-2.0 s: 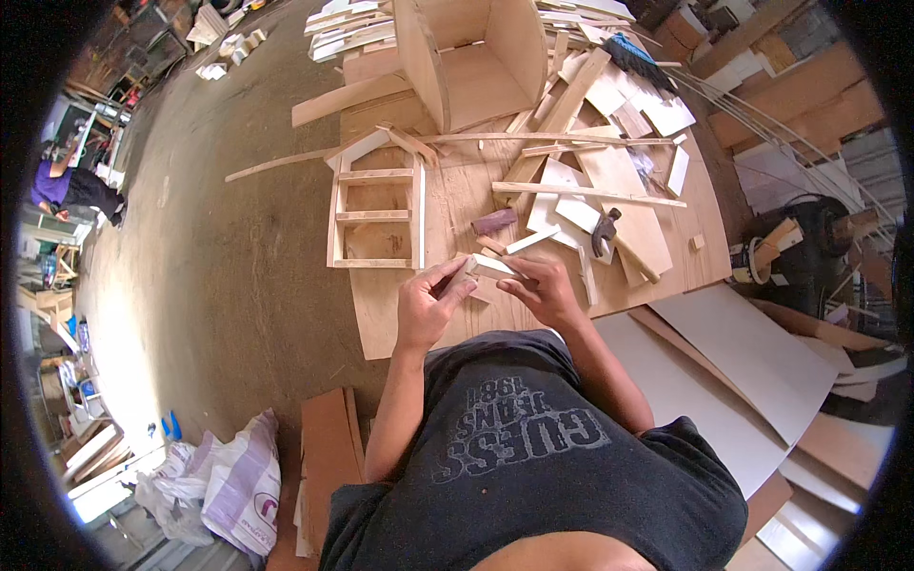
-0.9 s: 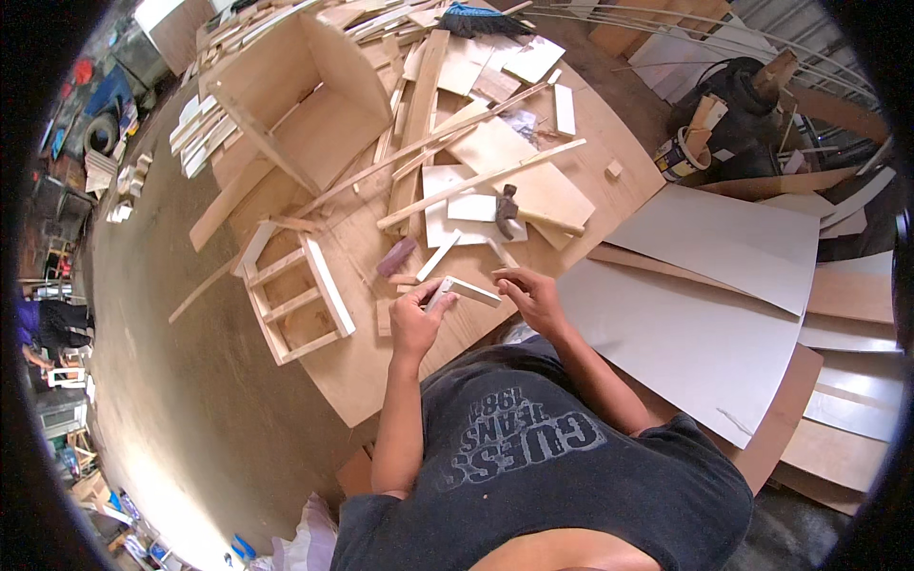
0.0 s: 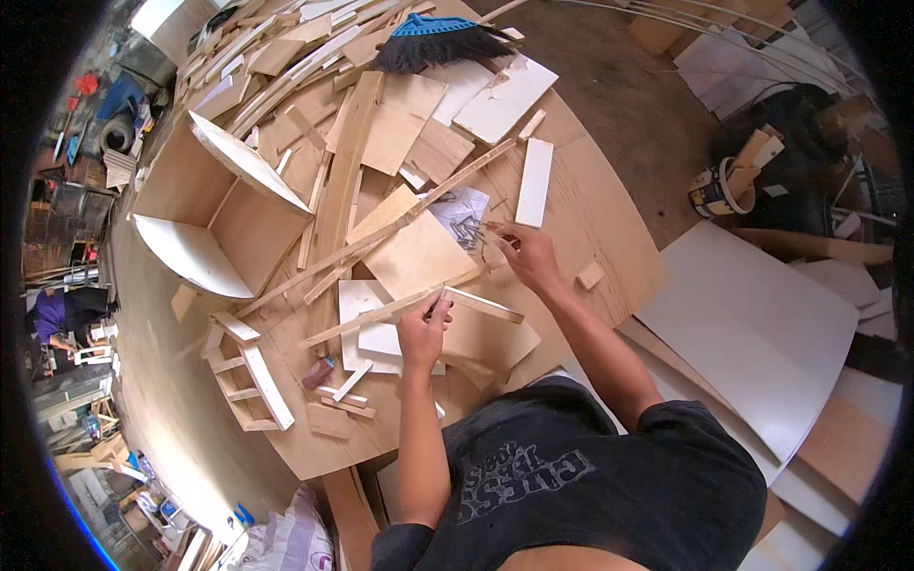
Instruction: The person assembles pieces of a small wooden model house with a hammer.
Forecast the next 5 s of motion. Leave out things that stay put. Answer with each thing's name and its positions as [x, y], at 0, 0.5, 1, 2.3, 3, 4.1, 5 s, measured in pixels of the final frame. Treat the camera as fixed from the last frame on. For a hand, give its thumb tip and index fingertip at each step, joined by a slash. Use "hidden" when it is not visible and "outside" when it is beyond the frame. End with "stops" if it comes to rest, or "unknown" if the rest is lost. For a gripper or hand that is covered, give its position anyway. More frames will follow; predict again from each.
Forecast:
L-shaped pair of wooden strips: [466, 298] [463, 278] [430, 305] [357, 415] [364, 410] stops
left hand: [445, 301]/[441, 290] [444, 282]/[440, 274] [416, 318]/[408, 305] [355, 420]/[353, 407] [364, 410]/[361, 400] stops
right hand: [499, 243]/[499, 231] [471, 219]/[477, 216] [458, 269]/[464, 264] [369, 409]/[364, 402] [376, 407]/[372, 401] [381, 409]/[366, 408] [381, 405]/[371, 401]

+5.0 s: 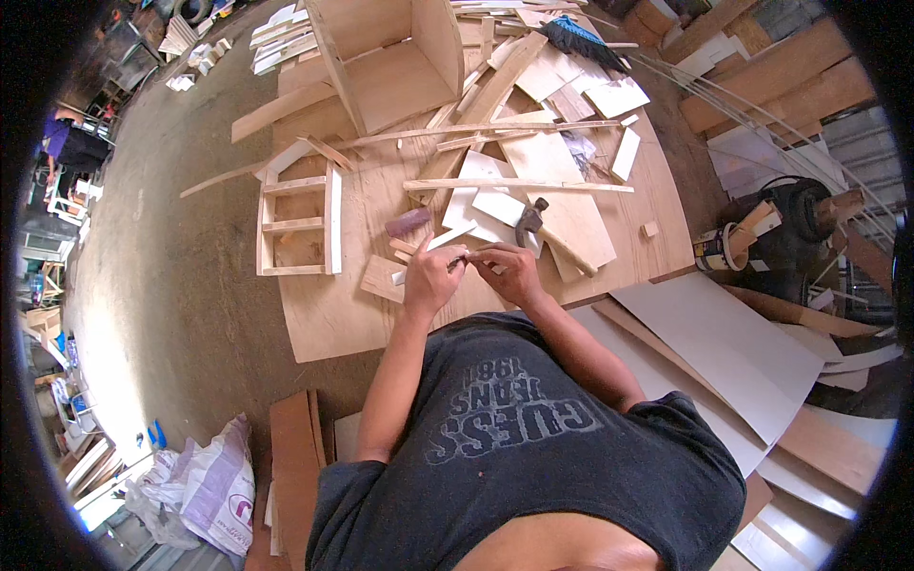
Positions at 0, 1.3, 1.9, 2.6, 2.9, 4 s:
claw hammer with wooden handle: [544, 233] [507, 264] [502, 268] [514, 263] [502, 274] [511, 274]
right hand: [478, 263]/[472, 253] [511, 282]/[518, 279] [512, 285]/[513, 276] [518, 282]/[515, 267] [512, 291]/[509, 276] [512, 288]/[509, 272]

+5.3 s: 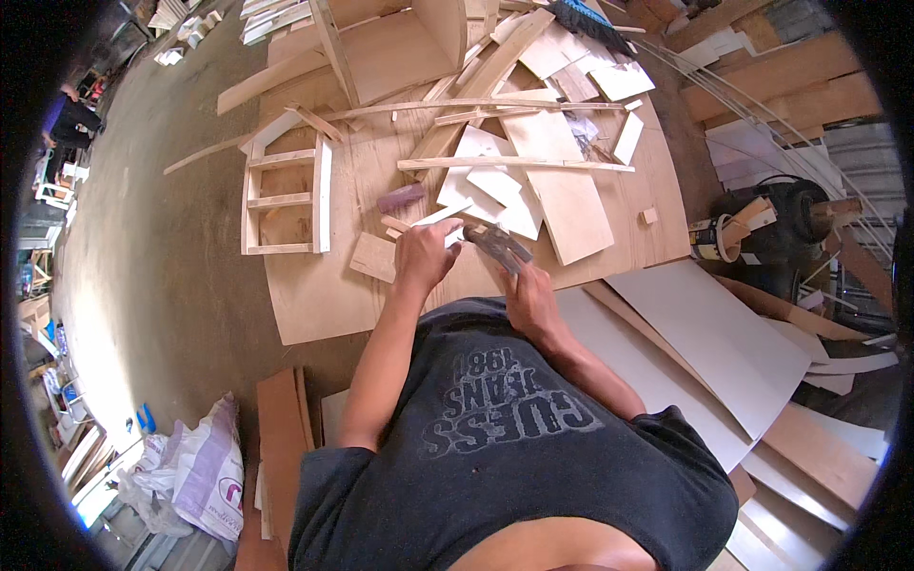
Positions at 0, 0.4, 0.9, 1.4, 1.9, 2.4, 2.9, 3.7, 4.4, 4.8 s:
claw hammer with wooden handle: [501, 251] [515, 253] [503, 250] [506, 253] [493, 237] [492, 236] [489, 241] [565, 239] [578, 214] [580, 211]
L-shaped pair of wooden strips: [454, 237] [454, 238] [455, 239] [455, 238] [454, 239] [453, 241] [449, 244] [460, 219] [535, 220] [560, 219]
left hand: [461, 242]/[458, 223] [459, 243]/[454, 223] [458, 245]/[455, 227] [456, 244]/[455, 226] [458, 244]/[456, 228] [458, 245]/[455, 228] [457, 246]/[454, 227] [452, 230]/[439, 206] [537, 232]/[521, 209] [563, 225]/[550, 209]
right hand: [507, 270]/[504, 250] [511, 265]/[508, 250] [502, 267]/[500, 249] [506, 271]/[504, 249] [499, 255]/[503, 246] [497, 252]/[502, 249] [497, 255]/[502, 253] [564, 253]/[565, 253] [579, 232]/[585, 224] [591, 228]/[589, 216]

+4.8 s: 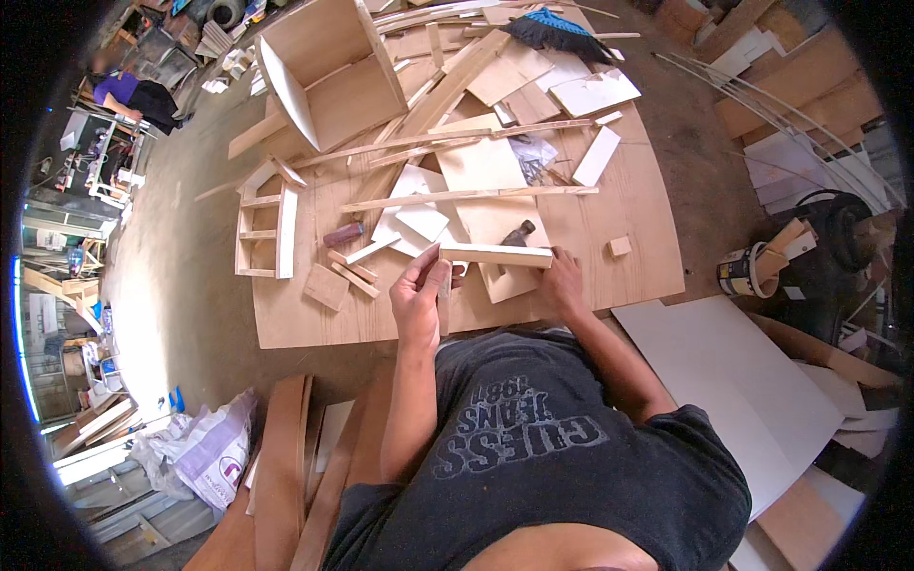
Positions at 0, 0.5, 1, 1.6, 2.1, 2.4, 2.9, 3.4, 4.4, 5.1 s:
L-shaped pair of wooden strips: [471, 254] [512, 228] [499, 203] [409, 229] [352, 271] [325, 271] stops
short white-faced wooden strip: [373, 248] [373, 248] [373, 248] [373, 248] [373, 248] [373, 248] [378, 245] [401, 240] [414, 299] [427, 281]
short white-faced wooden strip: [432, 286] [432, 286] [432, 286] [432, 286] [432, 286] [432, 286] [438, 277] [450, 263] [442, 272] [467, 278]
left hand: [442, 262]/[441, 245] [475, 240]/[476, 228] [448, 253]/[455, 235] [381, 276]/[384, 261] [358, 312]/[351, 298] [340, 316]/[330, 304] [380, 259]/[375, 242] [406, 249]/[404, 234] [420, 302]/[414, 295] [432, 288]/[431, 275]
right hand: [540, 263]/[540, 249] [546, 249]/[536, 237] [536, 233]/[525, 222] [471, 268]/[469, 245] [420, 296]/[414, 284] [394, 290]/[387, 273] [444, 286]/[453, 269] [445, 276]/[452, 258] [453, 281]/[446, 269] [466, 291]/[476, 278]

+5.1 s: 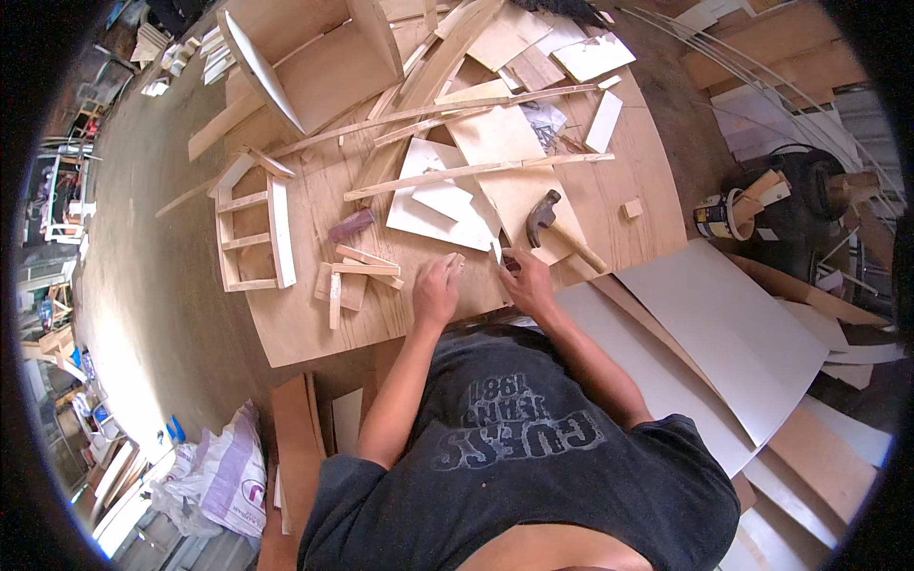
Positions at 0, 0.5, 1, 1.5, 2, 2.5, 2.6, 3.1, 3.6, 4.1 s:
short white-faced wooden strip: [456, 264] [447, 278] [438, 291] stops
short white-faced wooden strip: [498, 256] [435, 269] [380, 273] [333, 261] [340, 257] [353, 268] [350, 272] [344, 271] [382, 265] [508, 276]
purple sandpaper roll: [351, 226] [351, 226] [351, 226] [340, 215] [342, 204] stops
left hand: [457, 270]/[453, 256] [437, 281]/[429, 260] [392, 284]/[383, 271] [349, 270]/[338, 258] [354, 268]/[346, 255] [364, 278]/[357, 267] [362, 281]/[354, 272] [354, 278]/[347, 270] [390, 272]/[384, 260] [500, 284]/[501, 269]
right hand: [495, 268]/[501, 252] [446, 269]/[443, 255] [425, 270]/[420, 256] [377, 238]/[366, 227] [375, 238]/[375, 228] [385, 241]/[391, 233] [381, 242]/[388, 237] [370, 237]/[381, 231] [450, 249]/[457, 248] [550, 276]/[549, 268]

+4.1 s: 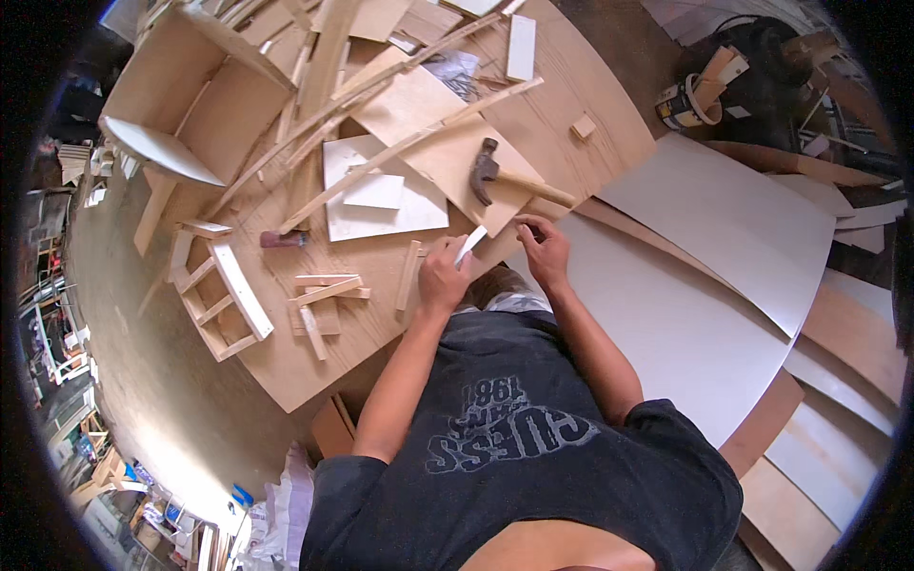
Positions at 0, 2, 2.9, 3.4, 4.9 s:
left hand: [468, 254]/[464, 238] [485, 232]/[483, 225] stops
right hand: [519, 227]/[515, 219] [498, 232]/[495, 219] [497, 232]/[491, 222] [496, 232]/[491, 214] [511, 194]/[513, 172]

